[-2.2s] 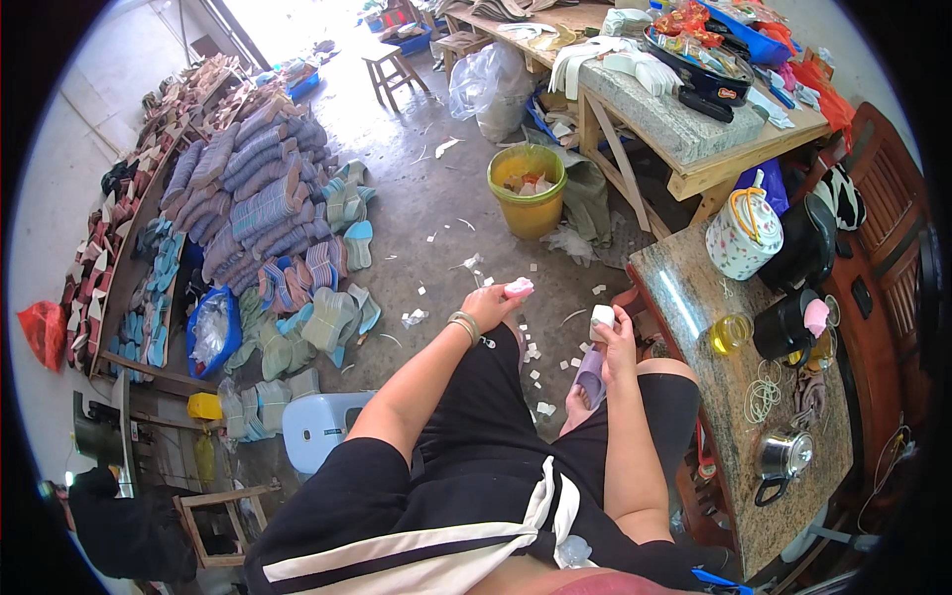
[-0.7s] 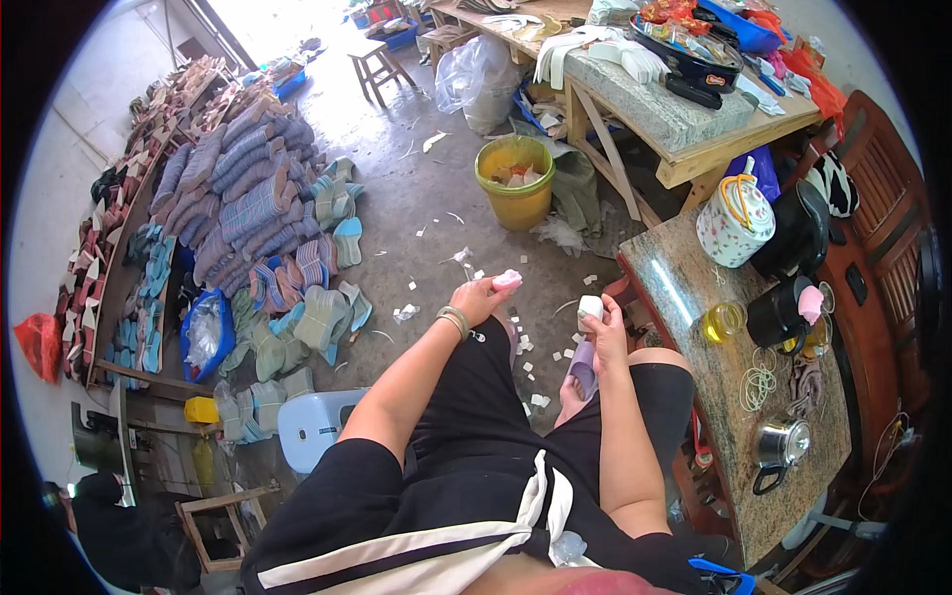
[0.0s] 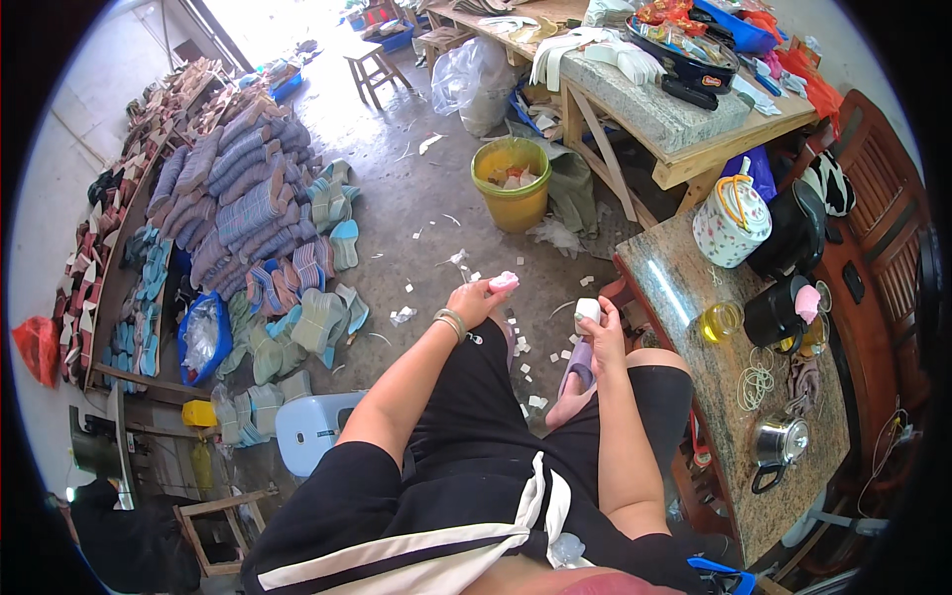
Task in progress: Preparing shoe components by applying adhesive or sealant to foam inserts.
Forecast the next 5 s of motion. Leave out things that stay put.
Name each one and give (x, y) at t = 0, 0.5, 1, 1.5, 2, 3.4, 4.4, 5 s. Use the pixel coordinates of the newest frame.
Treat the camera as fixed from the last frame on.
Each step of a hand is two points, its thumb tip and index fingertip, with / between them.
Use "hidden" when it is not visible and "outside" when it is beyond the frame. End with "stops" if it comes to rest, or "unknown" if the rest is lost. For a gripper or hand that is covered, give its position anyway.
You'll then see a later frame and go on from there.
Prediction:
bitten pink steamed cake piece: (504, 281) (501, 282) (501, 279) (526, 221) (670, 535) (639, 534) outside outside
left hand: (505, 296)/(493, 292) (504, 295)/(494, 292) (498, 291)/(493, 285) (541, 237)/(557, 198) (702, 507)/(760, 471) (683, 474)/(714, 478) (633, 494)/(672, 550) (620, 582)/outside

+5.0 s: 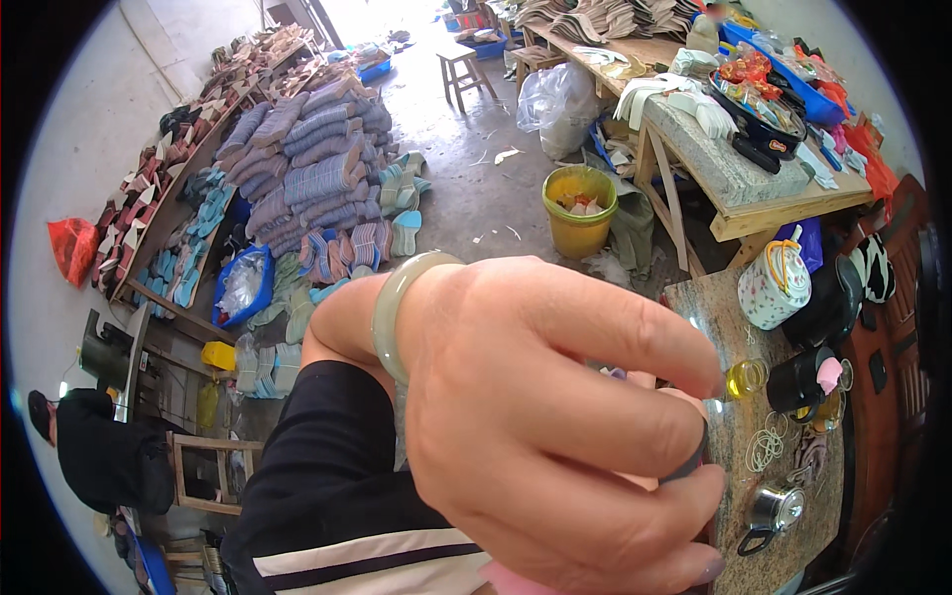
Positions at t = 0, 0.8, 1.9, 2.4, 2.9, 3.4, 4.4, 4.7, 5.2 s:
bitten pink steamed cake piece: (521, 582) outside (638, 490) (577, 311) (559, 311) stops
left hand: (650, 509)/(672, 539) (711, 556)/outside (696, 508)/(743, 463) (580, 323)/(578, 313) (562, 320)/(555, 313) stops

